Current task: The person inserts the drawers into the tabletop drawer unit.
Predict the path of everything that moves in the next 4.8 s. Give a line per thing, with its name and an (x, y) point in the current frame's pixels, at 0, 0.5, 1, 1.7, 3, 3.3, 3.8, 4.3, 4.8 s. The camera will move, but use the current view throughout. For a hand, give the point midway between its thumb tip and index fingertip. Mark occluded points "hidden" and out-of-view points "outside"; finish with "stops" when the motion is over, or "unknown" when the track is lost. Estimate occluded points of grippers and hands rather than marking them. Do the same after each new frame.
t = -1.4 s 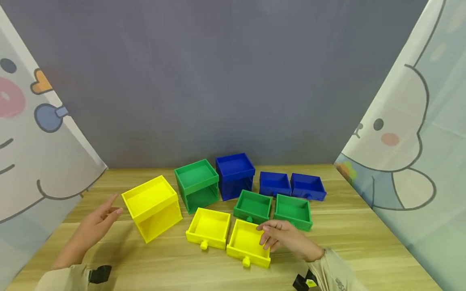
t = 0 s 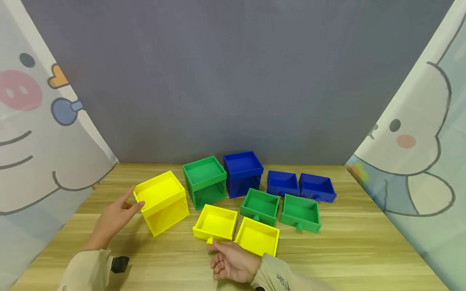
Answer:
yellow plastic drawer with knob: (216, 224) (216, 224) (210, 224) (192, 233) (180, 230) (179, 230) (177, 228) stops
right hand: (205, 253) (205, 247) (203, 248) (195, 256) (183, 253) (181, 254) (178, 251) stops

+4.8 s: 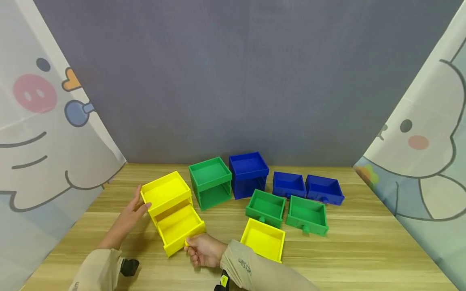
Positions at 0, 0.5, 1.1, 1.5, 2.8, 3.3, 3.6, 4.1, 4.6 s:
yellow plastic drawer with knob: (181, 229) (180, 226) (179, 225) (179, 225) (177, 221) (176, 219) stops
right hand: (181, 250) (181, 249) (180, 247) (181, 246) (178, 239) (176, 235) (175, 233) (174, 231) (172, 229)

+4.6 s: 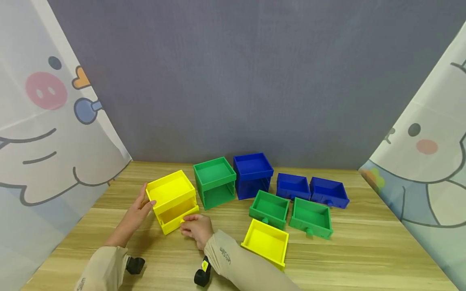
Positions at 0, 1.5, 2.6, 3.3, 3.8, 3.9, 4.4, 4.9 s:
right hand: (176, 227) (181, 241) (222, 267) (265, 273) (273, 277) (273, 278) (269, 272) (267, 271)

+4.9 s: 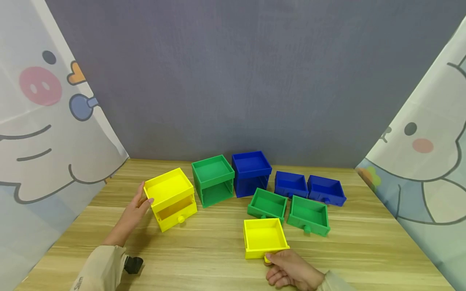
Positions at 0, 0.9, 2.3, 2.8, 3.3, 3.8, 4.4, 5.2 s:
yellow plastic drawer with knob: (265, 238) (261, 237) (240, 233) (226, 234) (212, 234) (195, 228) (186, 222) (183, 221)
right hand: (265, 268) (261, 268) (245, 261) (232, 258) (217, 257) (198, 252) (188, 244) (184, 244)

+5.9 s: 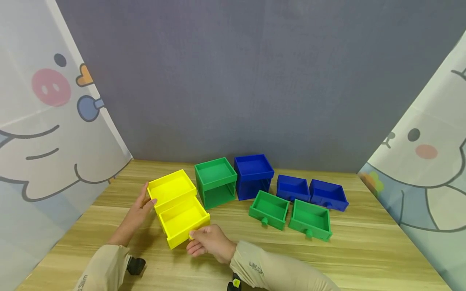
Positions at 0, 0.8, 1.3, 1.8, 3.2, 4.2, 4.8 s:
yellow plastic drawer with knob: (183, 220) (182, 217) (181, 215) (181, 214) stops
right hand: (184, 244) (183, 241) (182, 236) (179, 234) (174, 228) (174, 224) (173, 223)

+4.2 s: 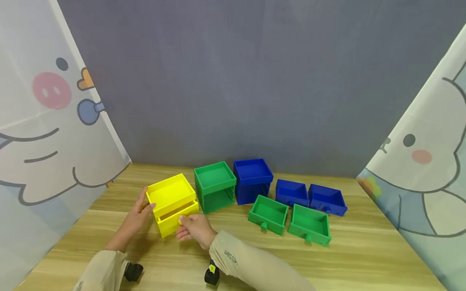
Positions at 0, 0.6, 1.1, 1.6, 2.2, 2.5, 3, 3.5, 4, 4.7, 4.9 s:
yellow plastic drawer with knob: (177, 217) (177, 216) (180, 214) (181, 214) (182, 214) (182, 214) (189, 207) stops
left hand: (144, 197) (144, 197) (144, 197) (145, 197) (144, 197) (144, 197) (142, 196) (155, 184) (194, 170) (198, 176) (197, 177)
right hand: (173, 228) (172, 227) (173, 226) (173, 225) (172, 224) (172, 223) (192, 226) (233, 234) (259, 236) (262, 233) (263, 234)

